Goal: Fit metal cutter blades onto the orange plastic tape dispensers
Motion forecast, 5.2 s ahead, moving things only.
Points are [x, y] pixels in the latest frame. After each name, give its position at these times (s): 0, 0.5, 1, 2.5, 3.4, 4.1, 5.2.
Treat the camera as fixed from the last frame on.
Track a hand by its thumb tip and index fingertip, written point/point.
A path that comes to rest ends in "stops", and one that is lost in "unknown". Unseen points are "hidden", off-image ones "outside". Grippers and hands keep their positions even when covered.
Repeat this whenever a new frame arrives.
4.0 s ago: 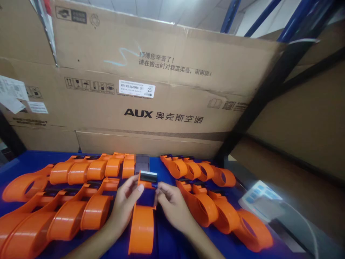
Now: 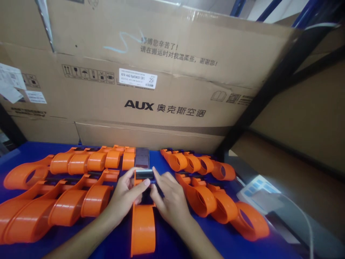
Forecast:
orange tape dispenser: [143, 221] [140, 220] [141, 222] [138, 218] [141, 220] [138, 214] [141, 222]
black blade cover: [144, 174] [142, 174] [143, 175] [140, 172] [143, 175] [159, 169] hidden
metal cutter blade: hidden hidden hidden hidden hidden [137, 167] [144, 174]
left hand: [149, 178]/[147, 174] [147, 175]/[145, 174] [149, 176]/[147, 177] [147, 176]/[144, 172] [150, 180]/[148, 172] [143, 179]/[140, 172] [147, 187]/[147, 175]
right hand: [154, 184]/[151, 166] [155, 186]/[151, 165] [156, 188]/[153, 167] [159, 179]/[157, 174] [160, 177]/[156, 170] [165, 173]/[163, 165] [157, 179]/[152, 175]

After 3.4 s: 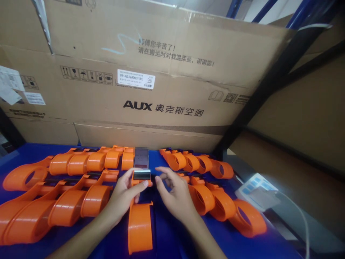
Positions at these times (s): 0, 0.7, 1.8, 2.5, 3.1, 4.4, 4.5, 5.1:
orange tape dispenser: [140, 219] [138, 213] [140, 221] [140, 222] [129, 208] [130, 191] [135, 182] [161, 162]
black blade cover: [142, 175] [158, 168] hidden hidden [143, 193] stops
metal cutter blade: hidden [136, 167] [142, 173] [149, 174] [164, 163] hidden hidden hidden
left hand: [149, 180]/[146, 172] [142, 178]/[139, 171] [146, 186]/[146, 174] [148, 187]/[147, 174] [134, 174]/[132, 163] [122, 165]/[114, 158] [121, 162]/[115, 155] [132, 169]/[138, 162]
right hand: [158, 177]/[155, 169] [163, 172]/[161, 164] [156, 178]/[151, 174] [156, 175]/[155, 177] [169, 166]/[168, 166] [139, 219]/[140, 185] [146, 201]/[148, 175] [162, 167]/[168, 158]

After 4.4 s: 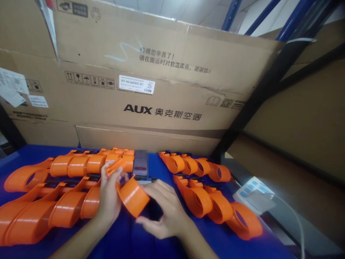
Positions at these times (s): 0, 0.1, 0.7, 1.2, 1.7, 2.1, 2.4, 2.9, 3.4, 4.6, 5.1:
orange tape dispenser: [130, 192] [135, 183] [160, 165] stops
orange tape dispenser: [195, 199] [195, 199] [195, 199] [195, 199] [195, 199] [187, 207] [182, 207] [140, 198] [137, 204] [141, 215] [121, 214]
black blade cover: hidden hidden hidden hidden hidden hidden hidden [137, 166] [138, 163] [143, 168] [137, 166]
small blue plastic clip: hidden hidden hidden hidden hidden hidden hidden hidden [147, 173] [150, 178] [158, 188]
left hand: [123, 166]/[114, 160] [121, 164]/[115, 157] [132, 171]/[137, 164] [137, 174]/[142, 173] [139, 174]/[142, 174] [141, 176]/[144, 177] [145, 181]/[147, 186] [136, 171]/[146, 168] [135, 169]/[140, 167] [140, 173]/[140, 166] [130, 167]/[135, 175]
right hand: [138, 220]/[140, 186] [145, 203]/[148, 177] [162, 169]/[168, 161] [168, 167]/[167, 160] [194, 181]/[198, 178] [183, 202]/[184, 195] [183, 193]/[181, 187] [154, 192]/[148, 181] [153, 169]/[150, 174] [151, 184]/[151, 187] [151, 189]/[150, 188]

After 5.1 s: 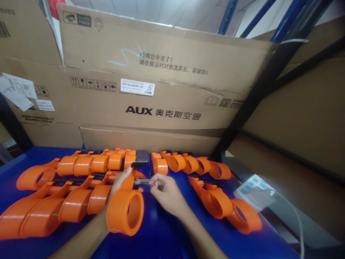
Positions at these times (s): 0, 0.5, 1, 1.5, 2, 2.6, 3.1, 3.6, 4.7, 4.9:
orange tape dispenser: [126, 206] [126, 207] [126, 208] [138, 208] [148, 215] [144, 214] [145, 214] [144, 220] [137, 217] [137, 217]
black blade cover: [139, 165] [140, 166] [141, 167] [144, 170] [145, 174] [141, 173] [141, 173] [143, 176] [139, 173] [139, 174]
small blue plastic clip: [160, 186] [173, 192] [167, 191] hidden hidden hidden hidden hidden hidden hidden
right hand: [153, 186]/[152, 186] [170, 198]/[165, 197] [167, 194]/[167, 199] [163, 180]/[162, 182] [154, 183]/[151, 172] [152, 184]/[148, 170] [154, 187]/[148, 173] [153, 186]/[152, 181] [161, 177]/[164, 185] [158, 184]/[155, 182]

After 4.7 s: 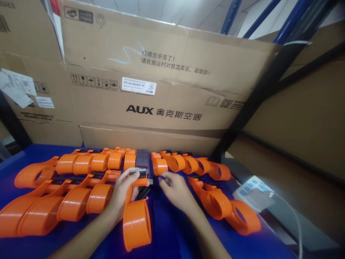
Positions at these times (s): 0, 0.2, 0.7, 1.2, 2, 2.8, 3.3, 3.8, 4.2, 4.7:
orange tape dispenser: [137, 217] [138, 218] [140, 219] [133, 215] [138, 220] [142, 223] [139, 208] [127, 204] [128, 205] [141, 186]
black blade cover: [139, 173] [139, 174] [142, 176] [152, 174] hidden hidden hidden hidden hidden hidden
metal cutter blade: hidden hidden hidden [138, 168] [141, 172] [146, 176] [155, 168] hidden hidden hidden
left hand: [140, 171]/[142, 173] [140, 171]/[142, 173] [144, 174]/[145, 175] [135, 167]/[141, 177] [140, 170]/[143, 175] [146, 177]/[145, 177] [139, 171]/[139, 164] [130, 167]/[132, 162] [132, 169]/[134, 162] [127, 164]/[124, 159]
right hand: [161, 177]/[163, 185] [158, 184]/[155, 183] [159, 177]/[155, 176] [158, 177]/[155, 170] [155, 179]/[151, 179] [154, 176]/[152, 178] [162, 169]/[161, 170] [151, 178]/[147, 177] [152, 178]/[146, 176] [150, 204]/[151, 172]

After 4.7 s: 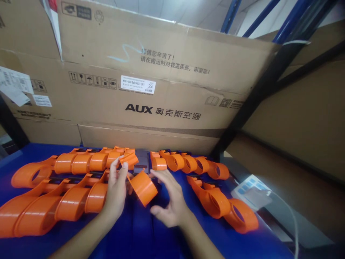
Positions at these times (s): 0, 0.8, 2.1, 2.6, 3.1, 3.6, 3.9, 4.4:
orange tape dispenser: [140, 185] [187, 181] [186, 190] stops
orange tape dispenser: [174, 161] [174, 161] [172, 160] [171, 160] [179, 149] [145, 176] [138, 192] [142, 200]
left hand: [126, 163]/[123, 158] [130, 166]/[135, 168] [139, 170]/[140, 175] [139, 170]/[141, 175] [141, 171]/[143, 176] [128, 164]/[139, 162] [132, 168]/[137, 165] [138, 170]/[138, 166]
right hand: [149, 204]/[150, 171] [186, 172]/[186, 171] [176, 157]/[179, 155] [175, 158]/[178, 154] [182, 149]/[189, 153] [145, 188]/[160, 188] [154, 170]/[153, 177] [149, 171]/[150, 174]

